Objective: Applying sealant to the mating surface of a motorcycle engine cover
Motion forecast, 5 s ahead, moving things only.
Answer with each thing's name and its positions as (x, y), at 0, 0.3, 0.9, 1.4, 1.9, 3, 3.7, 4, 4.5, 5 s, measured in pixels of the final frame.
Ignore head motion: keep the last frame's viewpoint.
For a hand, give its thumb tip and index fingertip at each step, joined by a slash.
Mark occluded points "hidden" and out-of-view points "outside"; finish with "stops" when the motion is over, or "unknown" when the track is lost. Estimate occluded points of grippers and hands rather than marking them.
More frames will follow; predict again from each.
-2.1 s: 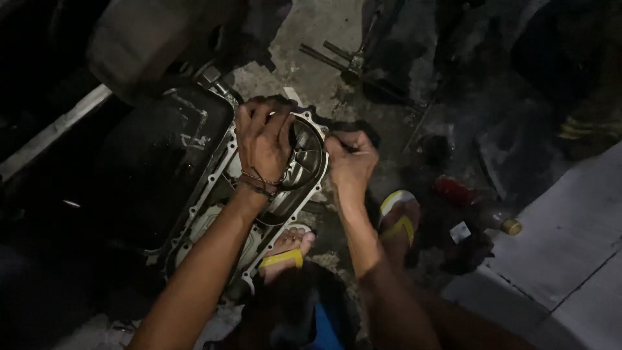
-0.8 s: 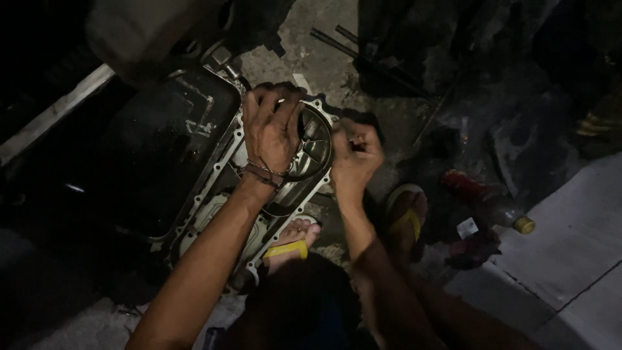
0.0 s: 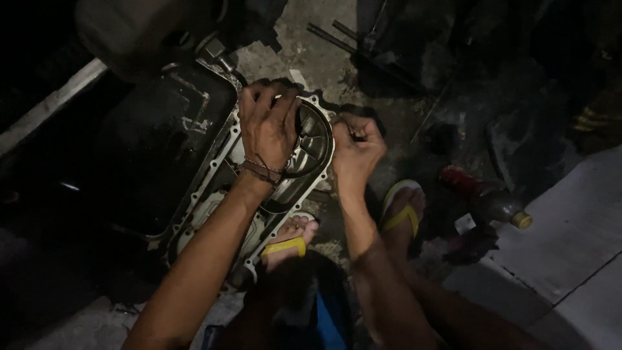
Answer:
small thin metal blade: (339, 118) (339, 114) (348, 108) (350, 104) (343, 112) (350, 117) (339, 118) (350, 122) (335, 119) (389, 134)
right hand: (339, 124)/(339, 121) (337, 118)/(339, 115) (349, 112)/(350, 110) (338, 107)/(348, 114) (335, 116)/(339, 108) (353, 118)/(357, 118) (340, 121)/(343, 122) (350, 121)/(360, 121) (336, 123)/(356, 118) (391, 125)/(398, 125)

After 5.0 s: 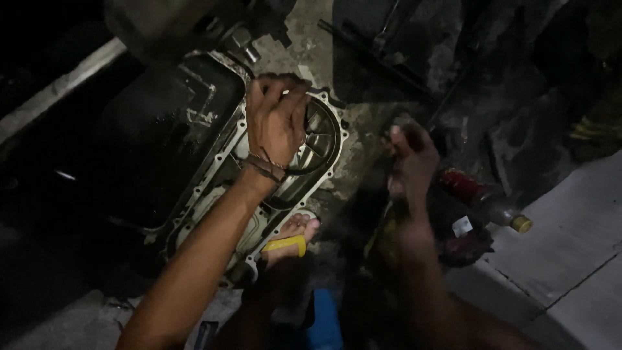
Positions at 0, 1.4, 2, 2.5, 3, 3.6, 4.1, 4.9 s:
oval metal engine cover: (257, 185) (270, 192) (264, 190) (258, 197) (254, 186) stops
small thin metal blade: (392, 134) (346, 125) (345, 163) (334, 172) (338, 157) (340, 173) (344, 136) (333, 172)
left hand: (308, 93)/(312, 85) (289, 106)/(295, 87) (286, 105)/(293, 89) (283, 103)/(280, 87) (279, 97)/(279, 85) (288, 101)/(282, 85) stops
right hand: (394, 125)/(402, 126) (350, 133)/(352, 133) (353, 186)/(338, 172) (342, 183)/(328, 169) (340, 170)/(330, 159) (338, 177)/(336, 163) (354, 160)/(345, 146) (343, 181)/(332, 174)

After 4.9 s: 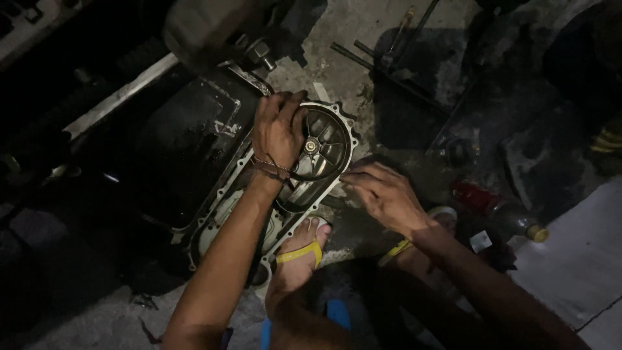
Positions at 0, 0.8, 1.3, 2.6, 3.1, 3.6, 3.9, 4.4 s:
oval metal engine cover: (272, 190) (273, 188) (272, 189) (275, 187) (274, 192) (273, 200) (269, 207) (270, 204)
small thin metal blade: (348, 175) (357, 174) (358, 172) (343, 191) (348, 182) (323, 210) (318, 220) (309, 223)
left hand: (307, 109)/(304, 94) (308, 108)/(303, 94) (307, 109)/(304, 94) (310, 108)/(307, 93) (283, 129)/(275, 107) (247, 288)/(200, 283) (239, 286)/(215, 279) (239, 286)/(224, 271)
right hand: (358, 183)/(347, 177) (357, 181)/(345, 172) (362, 178)/(352, 173) (343, 196)/(334, 186) (346, 193)/(343, 183) (319, 226)/(313, 212) (312, 234)/(318, 227) (308, 240)/(299, 222)

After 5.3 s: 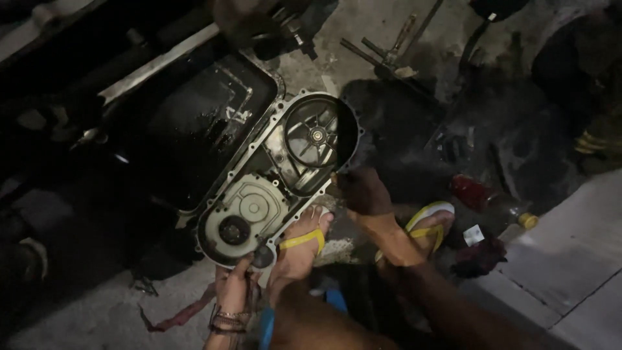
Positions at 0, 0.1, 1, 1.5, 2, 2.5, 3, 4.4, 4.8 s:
oval metal engine cover: (278, 181) (279, 178) (285, 178) (285, 182) (281, 183) (281, 182) (281, 181) (306, 224) (306, 224)
small thin metal blade: (337, 177) (339, 175) (305, 211) (311, 208) (309, 210) (303, 217) (295, 221) (464, 192) (423, 207)
left hand: (247, 257)/(234, 243) (246, 258)/(236, 246) (249, 255)/(244, 249) (249, 255)/(241, 244) (251, 257)/(248, 252) (249, 256)/(242, 250) (250, 255)/(243, 245) (234, 301)/(239, 295) (203, 347)/(210, 345)
right hand: (341, 204)/(347, 173) (339, 189)/(333, 175) (315, 225)/(299, 214) (323, 223)/(308, 206) (318, 223)/(303, 214) (305, 220)/(299, 211) (303, 239)/(297, 224) (458, 201)/(456, 190) (467, 188)/(470, 161)

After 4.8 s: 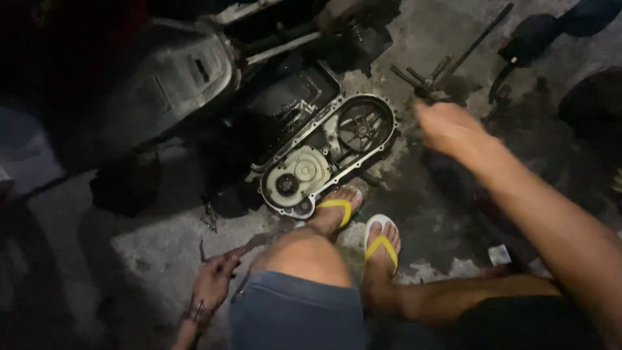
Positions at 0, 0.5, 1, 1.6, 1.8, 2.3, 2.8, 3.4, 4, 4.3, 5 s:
oval metal engine cover: (328, 157) (328, 157) (313, 172) (309, 162) (304, 159) (297, 148) (303, 143) (300, 143) (307, 143) (304, 141) (304, 138)
small thin metal blade: (398, 162) (368, 175) (340, 186) (304, 179) (301, 173) (287, 167) (287, 177) (294, 168) (285, 168) (290, 168) (280, 168)
left hand: (230, 264)/(234, 268) (296, 260)/(290, 245) (294, 215)/(275, 204) (295, 208)/(277, 194) (293, 202)/(276, 188) (291, 198)/(272, 182) (293, 203)/(280, 186) (294, 200)/(273, 179) (300, 206)/(277, 182) (298, 200)/(275, 180) (297, 201)/(281, 182)
right hand: (421, 141)/(423, 124) (393, 152)/(394, 147) (336, 195)/(339, 191) (298, 180)/(303, 179) (300, 176)/(304, 174) (285, 169)/(286, 165) (285, 178)/(290, 174) (289, 166)/(292, 164) (279, 165)/(282, 160) (286, 166)/(288, 158) (277, 171)/(277, 163)

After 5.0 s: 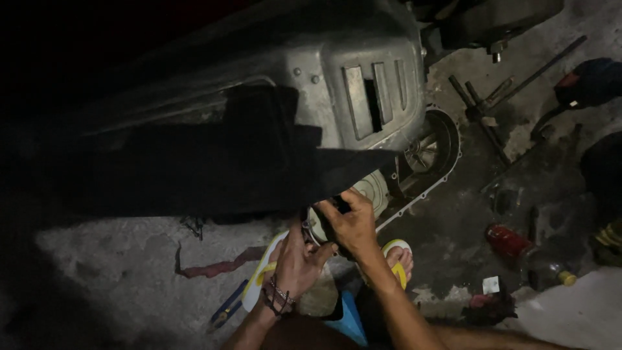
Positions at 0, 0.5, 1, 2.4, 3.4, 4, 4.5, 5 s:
small thin metal blade: (326, 202) (324, 209) (330, 208) (348, 201) (342, 199) (336, 205) (348, 201) hidden
left hand: (333, 248)/(310, 210) (331, 249)/(303, 212) (329, 249)/(307, 214) (336, 251)/(306, 206) (337, 250)/(312, 212) (337, 250)/(306, 207) (333, 248)/(308, 207) (333, 246)/(299, 201)
right hand: (320, 205)/(322, 193) (318, 205)/(325, 202) (327, 205)/(332, 195) (339, 197)/(347, 194) (334, 199)/(343, 193) (327, 201)/(337, 188) (340, 192)/(347, 183) (352, 198)/(359, 174)

